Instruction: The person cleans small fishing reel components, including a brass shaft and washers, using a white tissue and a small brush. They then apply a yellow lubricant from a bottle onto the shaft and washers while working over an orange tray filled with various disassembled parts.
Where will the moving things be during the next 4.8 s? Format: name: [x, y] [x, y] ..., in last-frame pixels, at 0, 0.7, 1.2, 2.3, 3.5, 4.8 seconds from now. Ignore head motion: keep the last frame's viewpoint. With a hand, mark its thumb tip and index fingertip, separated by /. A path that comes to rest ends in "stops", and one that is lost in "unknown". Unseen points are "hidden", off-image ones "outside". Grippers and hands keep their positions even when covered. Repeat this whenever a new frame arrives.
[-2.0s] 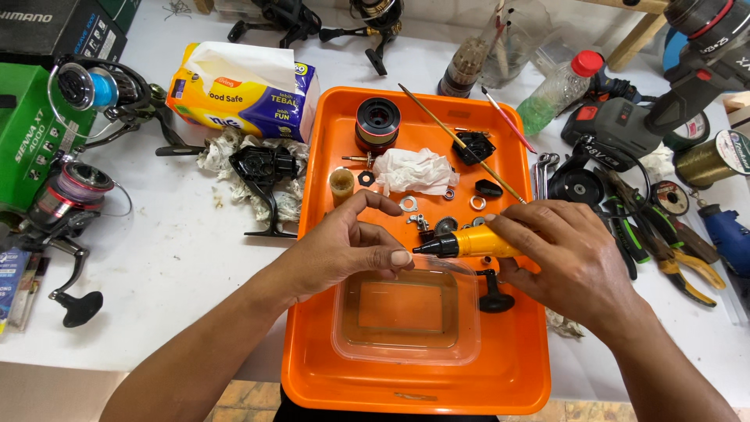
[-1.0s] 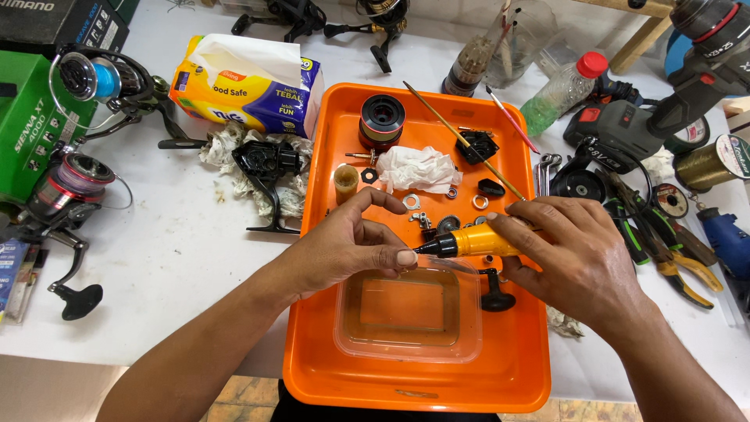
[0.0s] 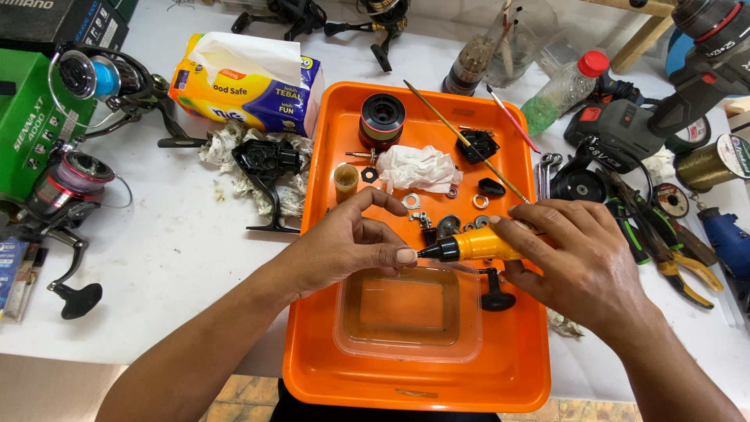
yellow-orange lubricant bottle with black nozzle: [485, 243] [484, 243] [484, 242] [485, 244] [485, 244] [469, 18]
left hand: [409, 256]/[404, 219] [412, 258]/[402, 251] [412, 260]/[403, 252] [411, 259]/[406, 254] [411, 260]/[408, 253] [408, 256]/[407, 222]
right hand: [509, 244]/[497, 224] [510, 242]/[498, 225] [511, 240]/[498, 225] [512, 241]/[497, 223] [510, 243]/[496, 223] [460, 22]/outside

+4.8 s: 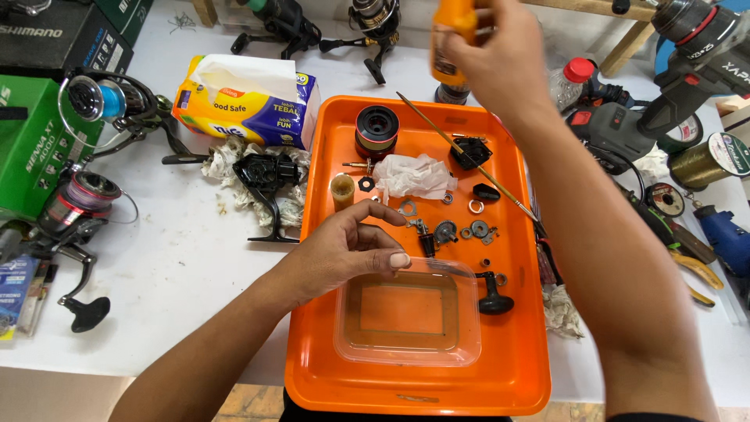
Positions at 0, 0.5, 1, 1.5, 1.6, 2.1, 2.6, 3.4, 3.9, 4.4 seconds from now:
yellow-orange lubricant bottle with black nozzle: [452, 33] [411, 47] stops
left hand: [403, 260]/[402, 228] [392, 254]/[394, 216] [399, 255]/[396, 213] [402, 256]/[391, 190] [403, 258]/[391, 189] [410, 271]/[394, 192] stops
right hand: [446, 35]/[454, 11] [405, 57]/[424, 42] [407, 55]/[437, 13] [494, 280]/[423, 201] [511, 251]/[448, 201] [499, 289]/[418, 210] [497, 291]/[411, 222] [524, 245]/[442, 209] [513, 254]/[424, 235] [559, 217]/[468, 214]

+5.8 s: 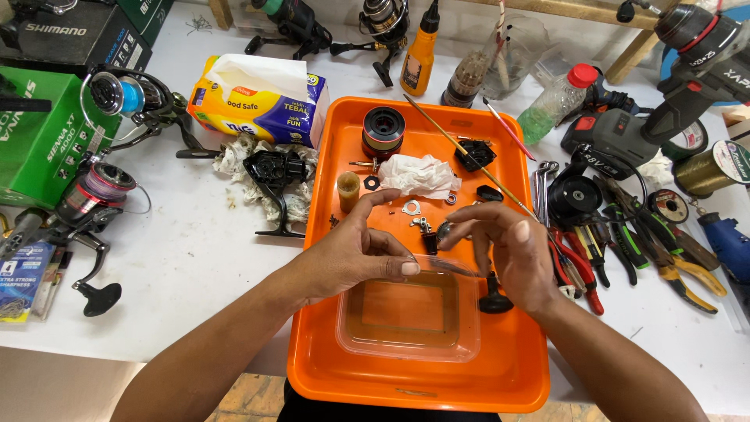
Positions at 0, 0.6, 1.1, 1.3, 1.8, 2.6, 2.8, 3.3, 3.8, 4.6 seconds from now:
yellow-orange lubricant bottle with black nozzle: [420, 55] [420, 55] [420, 55] [420, 55] [420, 55] [420, 55] [420, 55] [409, 43] [454, 107] [461, 227]
left hand: [415, 273]/[403, 200] [413, 275]/[401, 197] [413, 275]/[401, 197] [414, 277]/[400, 197] [414, 276]/[400, 198] [411, 269]/[407, 200] [406, 265]/[404, 200] [401, 263]/[402, 202] [406, 262]/[407, 236] [412, 266]/[411, 252]
right hand: [529, 223]/[448, 212] [554, 212]/[462, 210] [502, 265]/[413, 222] [538, 221]/[449, 214] [566, 206]/[477, 208] [434, 98]/[446, 78] [415, 65]/[443, 43] [416, 47]/[417, 45] [457, 112]/[473, 101] [468, 233]/[453, 213]

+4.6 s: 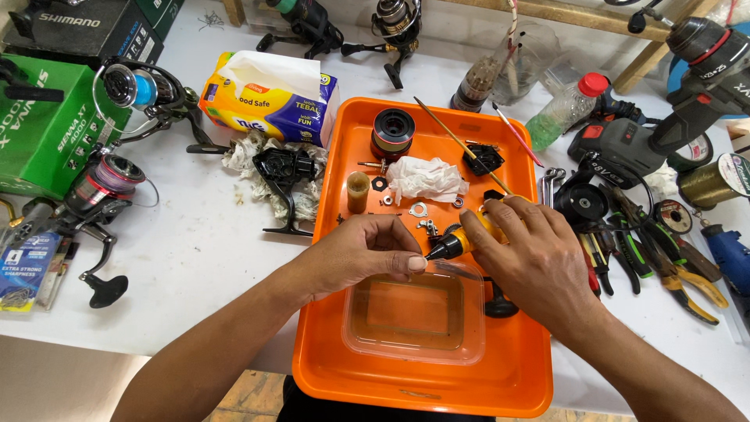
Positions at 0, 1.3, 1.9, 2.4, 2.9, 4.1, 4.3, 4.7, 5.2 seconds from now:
yellow-orange lubricant bottle with black nozzle: [478, 230] [483, 224] [486, 225] [485, 224] [485, 225] [505, 92] [468, 45] [428, 56] [424, 67]
left hand: [422, 267]/[421, 253] [423, 266]/[421, 255] [422, 267]/[421, 256] [422, 267]/[423, 255] [423, 266]/[422, 254] [421, 266]/[418, 239] [418, 263]/[418, 233] [416, 259]/[414, 223] [414, 258]/[410, 221]
right hand: [478, 236]/[464, 215] [484, 229]/[465, 210] [490, 225]/[466, 211] [487, 228]/[467, 210] [486, 231]/[465, 212] [492, 99]/[498, 81] [455, 32]/[466, 34] [417, 53]/[427, 50] [417, 73]/[453, 47]

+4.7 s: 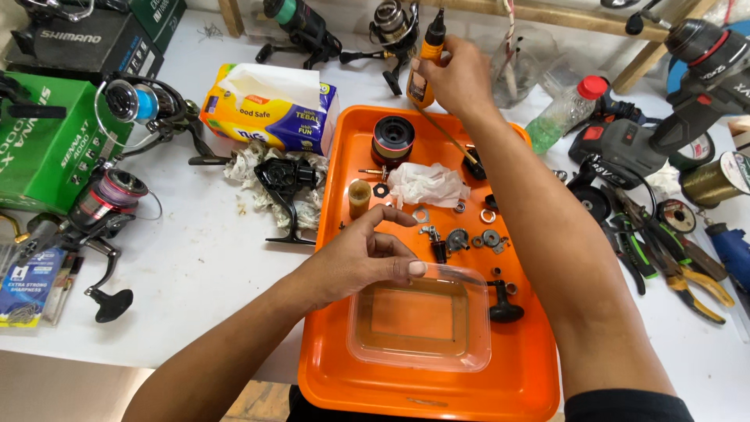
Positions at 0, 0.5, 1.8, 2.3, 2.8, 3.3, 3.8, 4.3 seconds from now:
yellow-orange lubricant bottle with black nozzle: [427, 62] [423, 73] [436, 79] stops
left hand: [420, 267]/[417, 230] [418, 266]/[413, 228] [430, 280]/[411, 206] [432, 283]/[413, 208] [432, 283]/[411, 207] [432, 279]/[411, 205] [436, 279]/[414, 200] [428, 280]/[408, 204]
right hand: [415, 60]/[426, 56] [416, 80]/[451, 52] [534, 233]/[452, 220] [533, 244]/[454, 226] [531, 240]/[458, 228] [501, 250]/[439, 225] [495, 275]/[427, 244] [507, 274]/[430, 241]

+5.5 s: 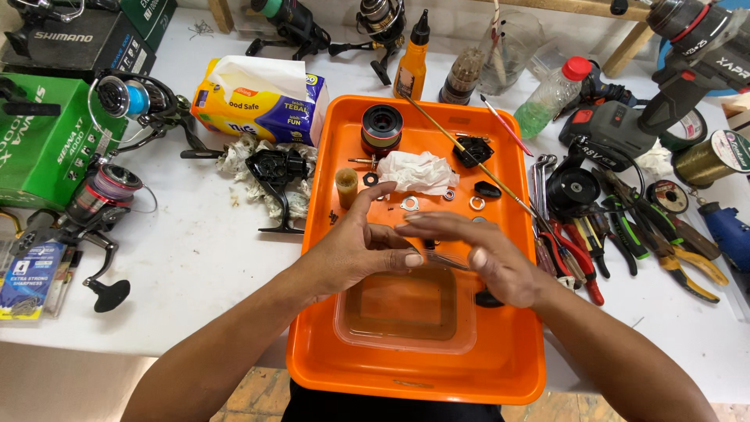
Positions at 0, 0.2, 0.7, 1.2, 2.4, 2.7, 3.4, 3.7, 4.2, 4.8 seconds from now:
right hand: [482, 254]/[409, 221] [503, 224]/[436, 205] [512, 218]/[442, 202] [494, 234]/[420, 206] [504, 227]/[426, 214] [527, 211]/[440, 208] [551, 189]/[454, 185] [491, 254]/[410, 215] [491, 260]/[409, 223] [567, 170]/[485, 174]

